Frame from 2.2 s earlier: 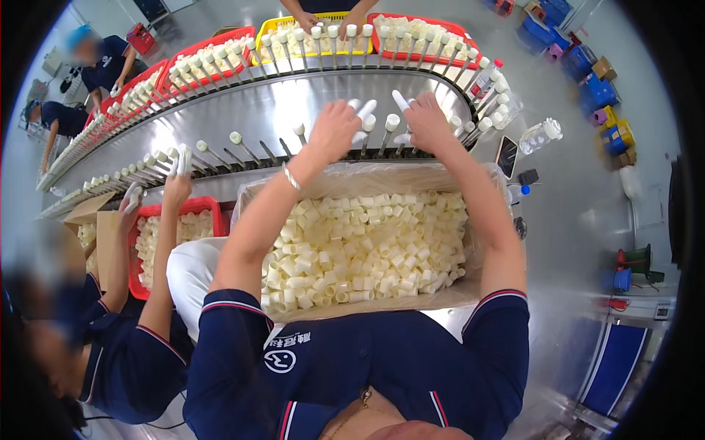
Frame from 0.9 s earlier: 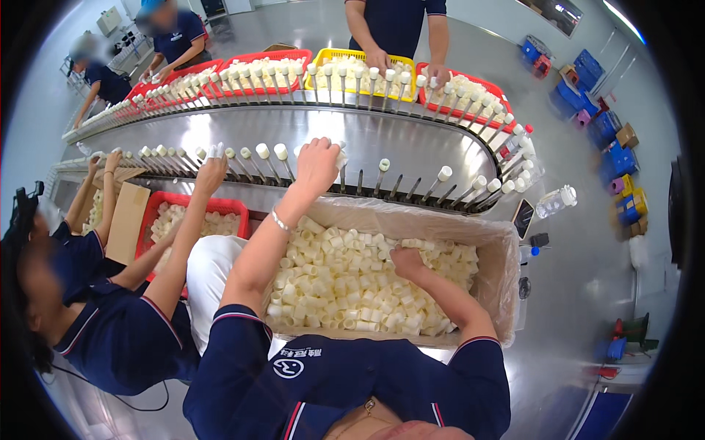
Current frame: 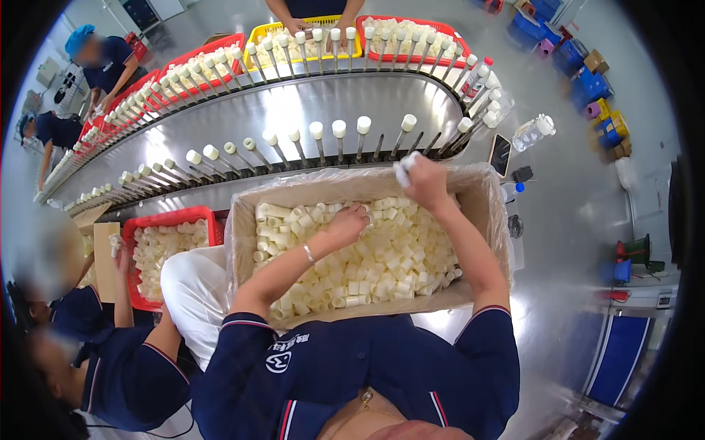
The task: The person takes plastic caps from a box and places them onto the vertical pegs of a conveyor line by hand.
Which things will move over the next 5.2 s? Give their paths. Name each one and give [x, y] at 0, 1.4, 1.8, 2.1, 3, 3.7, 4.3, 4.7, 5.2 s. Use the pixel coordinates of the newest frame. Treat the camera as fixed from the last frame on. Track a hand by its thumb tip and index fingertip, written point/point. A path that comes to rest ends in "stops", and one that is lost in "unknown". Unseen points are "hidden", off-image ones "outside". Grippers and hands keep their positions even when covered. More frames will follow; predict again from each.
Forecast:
handful of white plastic caps: [405, 170] [349, 125] hidden hidden hidden hidden hidden hidden hidden
handful of white plastic caps: [366, 218] [262, 143] hidden hidden hidden hidden hidden hidden hidden
handful of white plastic caps: hidden hidden hidden hidden [289, 176] [270, 133] hidden hidden hidden
handful of white plastic caps: hidden hidden hidden [359, 218] [355, 164] [385, 122] hidden hidden hidden
handful of white plastic caps: hidden hidden hidden hidden hidden hidden hidden [361, 206] [380, 138]
left hand: [356, 232]/[365, 224] [254, 144]/[256, 140] [315, 170]/[320, 160] [340, 240]/[345, 234] [294, 184]/[289, 169] [262, 137]/[267, 131] [343, 211]/[348, 205] [327, 236]/[329, 229] [331, 239]/[338, 225]
right hand: [401, 168]/[407, 165] [347, 130]/[351, 120] [371, 144]/[372, 125] [359, 217]/[359, 212] [354, 172]/[357, 161] [389, 134]/[390, 125] [360, 237]/[356, 230] [366, 209]/[355, 199] [374, 149]/[373, 133]

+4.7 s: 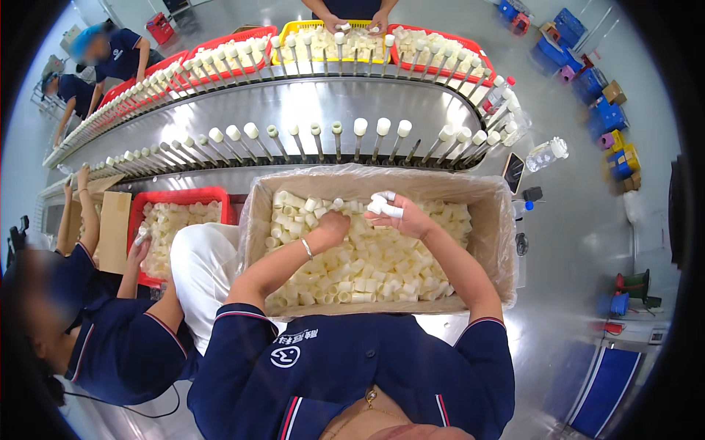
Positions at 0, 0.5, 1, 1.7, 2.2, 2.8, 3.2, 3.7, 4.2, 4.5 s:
handful of white plastic caps: [377, 205] [404, 141] [423, 130] hidden hidden hidden hidden hidden hidden hidden
handful of white plastic caps: hidden [349, 218] [321, 162] [331, 125] hidden hidden hidden hidden hidden hidden
handful of white plastic caps: hidden hidden hidden hidden hidden [377, 218] [366, 128] hidden hidden hidden
handful of white plastic caps: hidden hidden hidden hidden hidden hidden [352, 202] [305, 168] [337, 120] [316, 122]
left hand: [338, 232]/[341, 226] [342, 235]/[351, 222] [325, 169]/[325, 154] [323, 130]/[326, 125] [368, 157]/[375, 132] [326, 228]/[328, 226] [350, 210]/[359, 192] [313, 177]/[311, 158] [341, 131]/[342, 110] [366, 113]/[375, 103]
right hand: [382, 208]/[372, 197] [397, 150]/[398, 136] [420, 139]/[424, 124] [454, 245]/[460, 241] [361, 227]/[376, 225] [369, 225]/[369, 214] [371, 134]/[373, 126] [378, 197]/[373, 182] [353, 248]/[353, 244] [346, 236]/[342, 228]

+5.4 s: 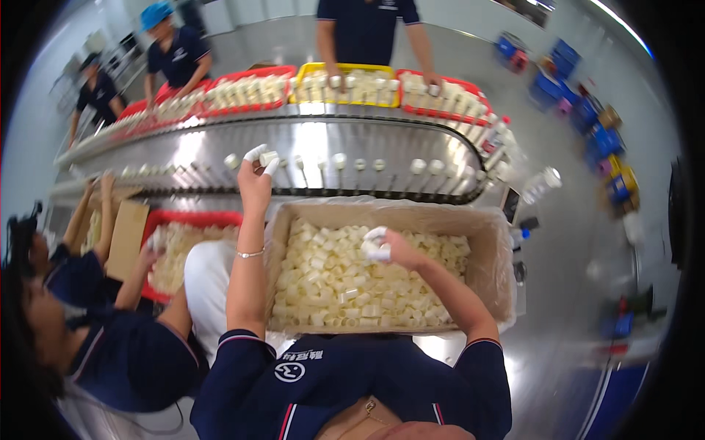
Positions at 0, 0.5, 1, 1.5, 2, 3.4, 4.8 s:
handful of white plastic caps: [268, 159] [314, 159] hidden hidden hidden hidden hidden
handful of white plastic caps: [372, 246] [351, 135] [447, 173] [434, 168] [343, 153] hidden hidden
handful of white plastic caps: hidden hidden hidden hidden hidden [356, 161] [263, 168]
left hand: [276, 160]/[266, 148] [316, 162]/[313, 148] [350, 168]/[356, 159] [343, 269]/[348, 265] [352, 275]/[356, 268] [349, 175]/[356, 159] [276, 167]/[266, 159]
right hand: [368, 252]/[365, 242] [348, 142]/[350, 130] [446, 174]/[450, 166] [426, 173]/[430, 155] [341, 160]/[338, 148] [386, 227]/[371, 228] [389, 206]/[376, 210]

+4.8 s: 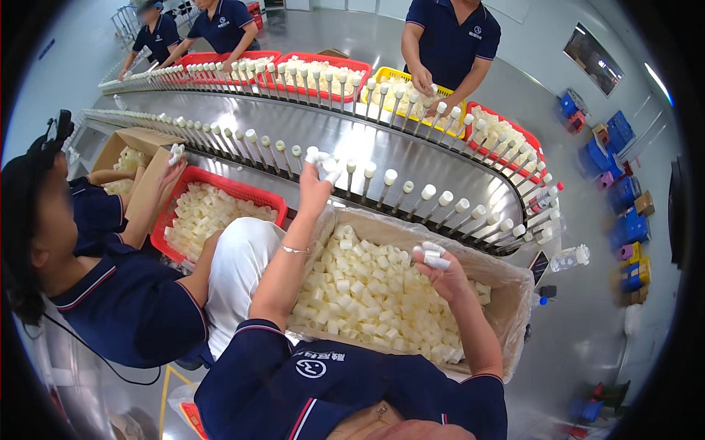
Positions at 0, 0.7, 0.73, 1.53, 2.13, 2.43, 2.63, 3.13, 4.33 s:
handful of white plastic caps: [327, 166] [385, 174] [387, 175] hidden hidden hidden hidden hidden hidden
handful of white plastic caps: [423, 255] [462, 199] [464, 199] [504, 215] hidden hidden hidden hidden hidden
handful of white plastic caps: hidden hidden hidden hidden hidden [408, 256] [402, 191] [444, 195] hidden
handful of white plastic caps: hidden hidden hidden hidden hidden [434, 265] [454, 204] [475, 209] hidden
left hand: [341, 170]/[333, 159] [380, 173]/[378, 161] [382, 175]/[380, 164] [420, 260]/[433, 250] [412, 277]/[419, 271] [411, 258]/[413, 247] [402, 200]/[406, 188] [438, 199]/[439, 194] [439, 235]/[442, 223]
right hand: [440, 244]/[426, 243] [456, 202]/[465, 194] [459, 204]/[467, 196] [502, 228]/[504, 220] [444, 282]/[442, 278] [436, 270]/[437, 262] [447, 213]/[454, 203] [464, 216]/[475, 212] [465, 209]/[466, 201]

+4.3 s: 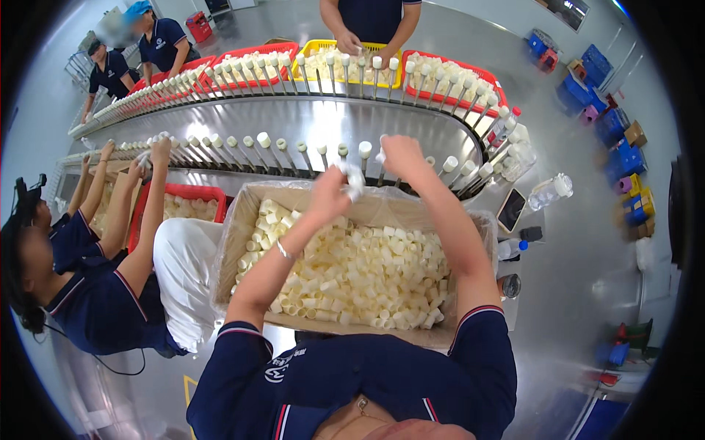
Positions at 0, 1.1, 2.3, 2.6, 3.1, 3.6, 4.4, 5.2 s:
handful of white plastic caps: hidden [387, 229] [333, 141] [381, 152] hidden hidden hidden hidden
handful of white plastic caps: hidden hidden hidden hidden [362, 271] [399, 234] [372, 152] hidden
handful of white plastic caps: hidden hidden hidden hidden hidden hidden [339, 195] [340, 143]
left hand: [357, 189]/[356, 175] [384, 242]/[389, 235] [339, 145]/[336, 128] [375, 155]/[380, 144] [424, 172]/[430, 147] [340, 265]/[348, 258] [343, 208]/[343, 188] [333, 153]/[337, 137]
right hand: [388, 156]/[388, 147] [412, 239]/[419, 233] [408, 174]/[411, 150] [389, 260]/[387, 244] [358, 279]/[357, 264] [391, 245]/[390, 213] [383, 149]/[378, 146] [394, 176]/[395, 161]

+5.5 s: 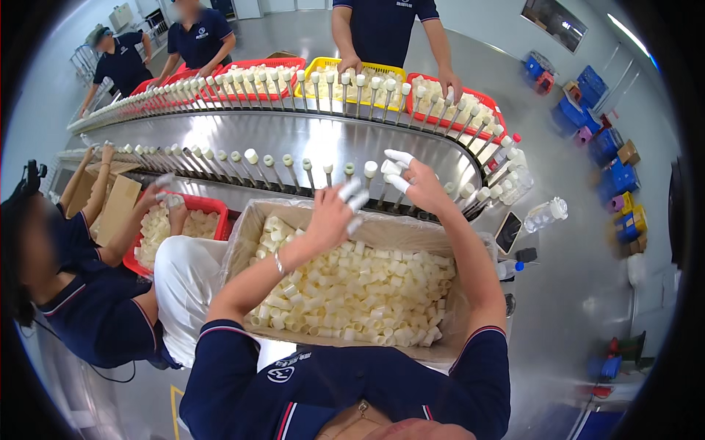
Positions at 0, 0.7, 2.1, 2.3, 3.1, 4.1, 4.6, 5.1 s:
handful of white plastic caps: [392, 169] [405, 176] hidden hidden hidden hidden hidden hidden
handful of white plastic caps: hidden hidden hidden hidden [353, 249] [361, 164] [395, 177] hidden
handful of white plastic caps: hidden hidden hidden hidden hidden [392, 220] [418, 178] [449, 199]
left hand: [354, 224]/[363, 199] [324, 274]/[332, 267] [346, 226]/[349, 209] [328, 264]/[332, 247] [354, 254]/[356, 242] [362, 173]/[360, 159] [391, 180]/[393, 169] [413, 231]/[433, 219]
right hand: [390, 178]/[389, 158] [402, 184]/[410, 172] [410, 181]/[412, 165] [408, 179]/[413, 168] [380, 269]/[373, 260] [389, 232]/[389, 213] [415, 183]/[424, 174] [432, 213]/[441, 203]

